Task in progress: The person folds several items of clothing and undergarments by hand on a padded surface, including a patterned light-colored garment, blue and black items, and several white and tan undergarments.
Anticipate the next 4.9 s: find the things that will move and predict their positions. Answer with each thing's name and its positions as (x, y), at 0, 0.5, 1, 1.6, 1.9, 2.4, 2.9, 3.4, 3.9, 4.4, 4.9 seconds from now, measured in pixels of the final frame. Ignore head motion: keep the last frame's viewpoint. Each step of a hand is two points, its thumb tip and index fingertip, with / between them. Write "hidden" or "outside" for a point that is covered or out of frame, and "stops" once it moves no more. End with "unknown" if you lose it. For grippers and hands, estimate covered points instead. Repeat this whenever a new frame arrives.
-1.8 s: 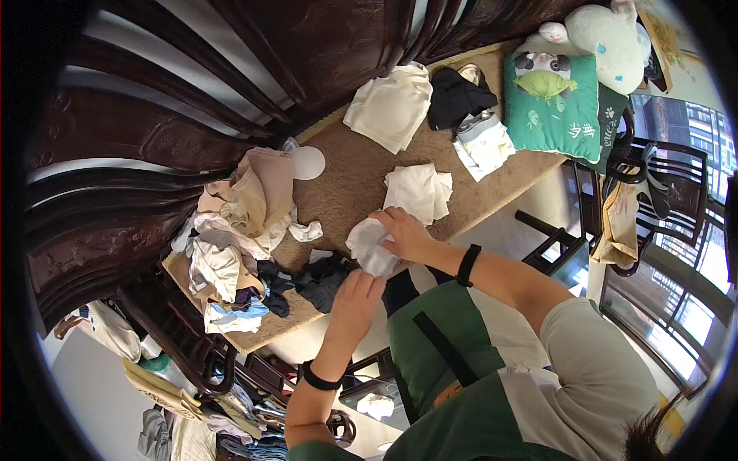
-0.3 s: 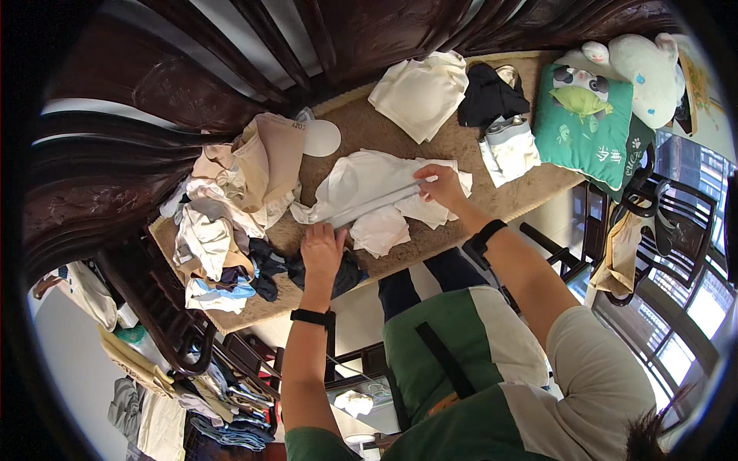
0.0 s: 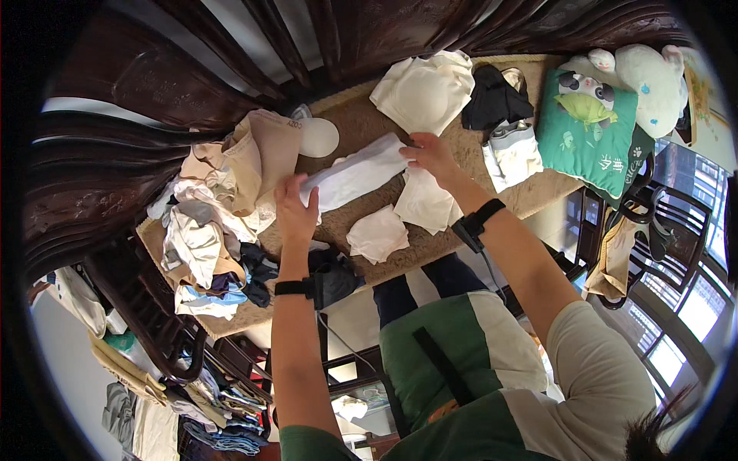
white underwear with pale gray waistband: (354, 175) (352, 172) (372, 213) (373, 234) stops
white one-piece bra pad insert: (315, 137) (315, 137) (315, 137) (315, 137) (309, 139) (401, 195) (457, 252) (456, 416) (391, 446) (360, 446) outside
cream sports bra: (349, 408) (349, 408) (349, 408) (349, 408) (349, 408) (349, 408) (349, 408) (349, 408) (351, 412) (343, 419) outside
left hand: (314, 184)/(304, 175) (358, 200)/(334, 166) (355, 229)/(340, 209) (375, 207)/(344, 189) (303, 138)/(304, 149) (395, 213)/(394, 206) (438, 304)/(436, 289) (446, 397)/(437, 384) (347, 400)/(351, 406) (354, 424)/(357, 421) outside
right hand: (405, 146)/(405, 137) (369, 169)/(354, 142) (393, 205)/(370, 196) (435, 243)/(434, 241) (440, 254)/(437, 249) (449, 205)/(423, 205) (451, 262)/(425, 252) (383, 363)/(374, 367) (346, 420)/(372, 429) (321, 420)/(339, 424) outside/(339, 455)

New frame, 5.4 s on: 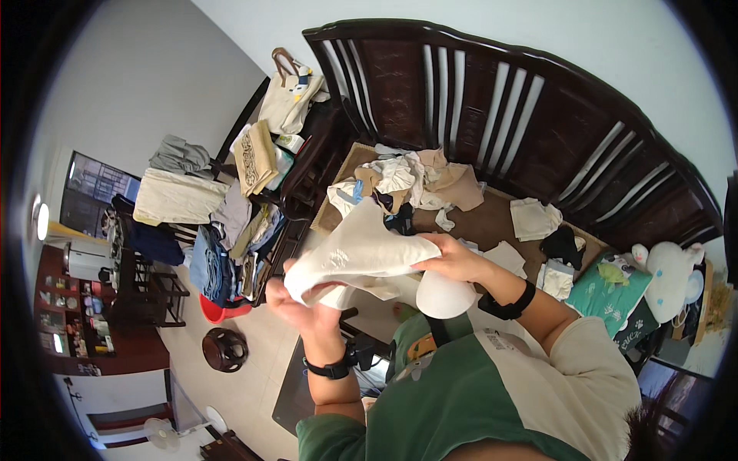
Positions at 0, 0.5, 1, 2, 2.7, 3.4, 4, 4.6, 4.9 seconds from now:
white one-piece bra pad insert: (445, 290) (527, 300) (525, 285) (475, 295) (512, 280) (534, 244) (507, 235) (504, 243) (485, 235)
cream sports bra: (360, 254) (499, 266) (478, 210) (484, 211) (507, 209) (505, 199) (453, 172) (464, 189) (482, 180)
left hand: (280, 285)/(292, 280) (391, 271)/(395, 283) (367, 209)/(375, 218) (438, 204)/(448, 206) (465, 211)/(487, 189) (451, 197)/(468, 172) (407, 185)/(430, 155) (423, 201)/(445, 173) (455, 225)/(459, 183)
right hand: (412, 263)/(402, 248) (504, 260)/(478, 254) (505, 231)/(488, 207) (469, 239)/(464, 199) (493, 220)/(482, 207) (531, 189)/(524, 202) (548, 194)/(527, 213) (548, 190)/(525, 217) (523, 184)/(506, 213)

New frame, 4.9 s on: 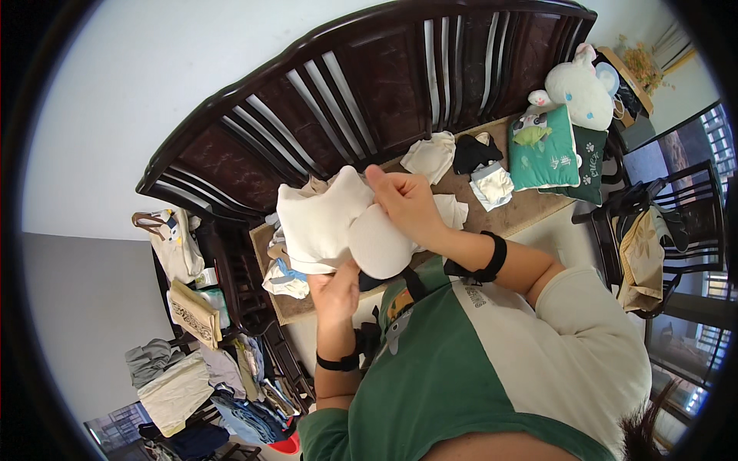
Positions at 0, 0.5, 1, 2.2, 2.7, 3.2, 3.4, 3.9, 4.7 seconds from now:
white one-piece bra pad insert: (382, 241) (383, 225) (407, 238) (393, 226) (388, 240) (396, 261) (402, 264) (400, 263) (402, 219)
cream sports bra: (322, 222) (297, 217) (298, 195) (306, 195) (328, 204) (327, 227) (341, 236) (335, 242) (383, 230)
left hand: (352, 256)/(326, 219) (316, 237)/(288, 207) (309, 249)/(286, 185) (353, 205)/(321, 182) (319, 206)/(290, 198) (329, 227)/(318, 212) (322, 223)/(314, 219) (329, 222)/(324, 223) (376, 222)/(375, 227)
right hand: (371, 172)/(382, 206) (368, 225)/(355, 210) (377, 219)/(367, 228) (374, 199)/(355, 172) (364, 206)/(350, 194) (374, 235)/(349, 211) (369, 233)/(356, 212) (373, 266)/(375, 219) (382, 227)/(382, 220)

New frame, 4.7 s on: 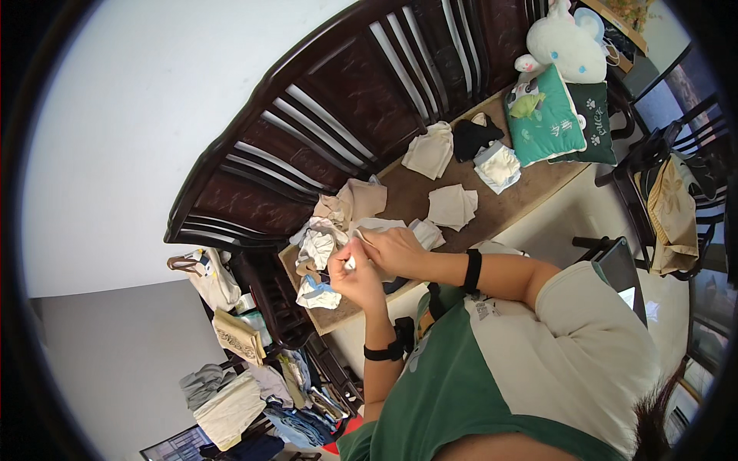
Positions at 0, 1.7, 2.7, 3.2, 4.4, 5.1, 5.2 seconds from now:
white one-piece bra pad insert: (381, 230) (414, 247) (402, 267) (402, 277) (379, 243) (385, 237) (380, 243)
cream sports bra: (363, 244) (382, 203) (363, 226) (353, 231) (332, 213) (310, 202) (305, 206)
left hand: (353, 239)/(354, 243) (384, 228)/(378, 231) (332, 239)/(346, 217) (306, 241)/(330, 211) (294, 207)/(311, 190) (266, 214)/(285, 188) (273, 216)/(274, 193)
right hand: (361, 242)/(363, 234) (384, 201)/(377, 191) (357, 238)/(348, 220) (351, 247)/(337, 222) (381, 235)/(368, 222) (375, 229)/(362, 216) (376, 237)/(361, 222)

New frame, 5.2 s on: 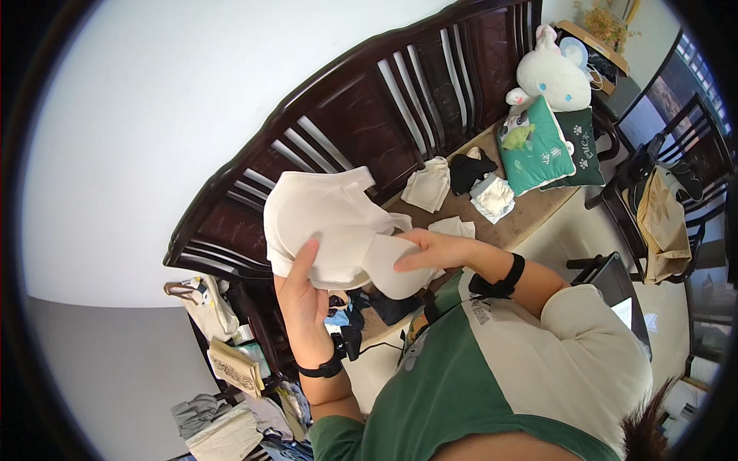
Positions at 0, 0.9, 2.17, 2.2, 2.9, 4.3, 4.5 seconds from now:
white one-piece bra pad insert: (395, 265) (388, 283) (354, 245) (355, 244) (357, 254) (397, 263) (397, 270)
cream sports bra: (327, 228) (365, 250) (397, 295) (396, 295) (381, 293) (352, 255) (365, 255)
left hand: (299, 235)/(298, 214) (359, 280)/(368, 256) (336, 289)/(369, 296) (347, 292)/(386, 303) (343, 274)/(358, 253) (318, 271)/(344, 235) (330, 279)/(349, 245)
right hand: (394, 259)/(376, 247) (385, 240)/(379, 241) (368, 248)/(354, 244) (368, 245)/(354, 242) (378, 250)/(373, 233) (399, 254)/(403, 241) (395, 254)/(392, 242)

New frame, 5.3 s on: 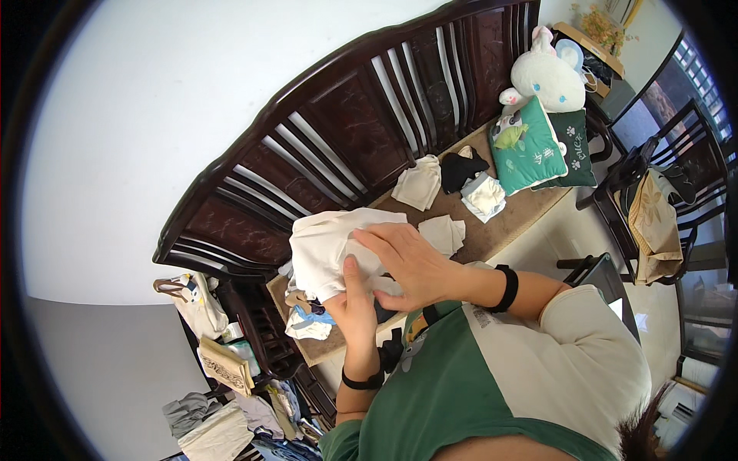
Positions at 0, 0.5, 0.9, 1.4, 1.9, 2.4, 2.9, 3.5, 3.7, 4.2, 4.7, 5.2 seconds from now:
cream sports bra: (332, 248) (334, 251) (335, 256) (333, 255) (328, 249) (323, 259) (313, 272) (343, 286) (343, 278) (380, 293) (376, 296) (384, 293)
left hand: (353, 257)/(328, 241) (357, 255)/(331, 241) (353, 258)/(327, 246) (363, 263)/(334, 242) (355, 271)/(333, 245) (357, 281)/(335, 252) (348, 291)/(336, 262) (337, 295)/(328, 271) (347, 291)/(339, 267) (368, 287)/(371, 280) (367, 295)/(367, 273) (376, 294)/(375, 267)
right hand: (376, 277)/(360, 235) (381, 278)/(366, 219) (385, 275)/(371, 249) (374, 254)/(366, 244) (363, 256)/(352, 247) (345, 264)/(331, 255) (332, 273)/(321, 263) (346, 271)/(324, 249) (345, 256)/(332, 240) (358, 251)/(360, 244) (368, 280)/(363, 263) (377, 272)/(378, 263)

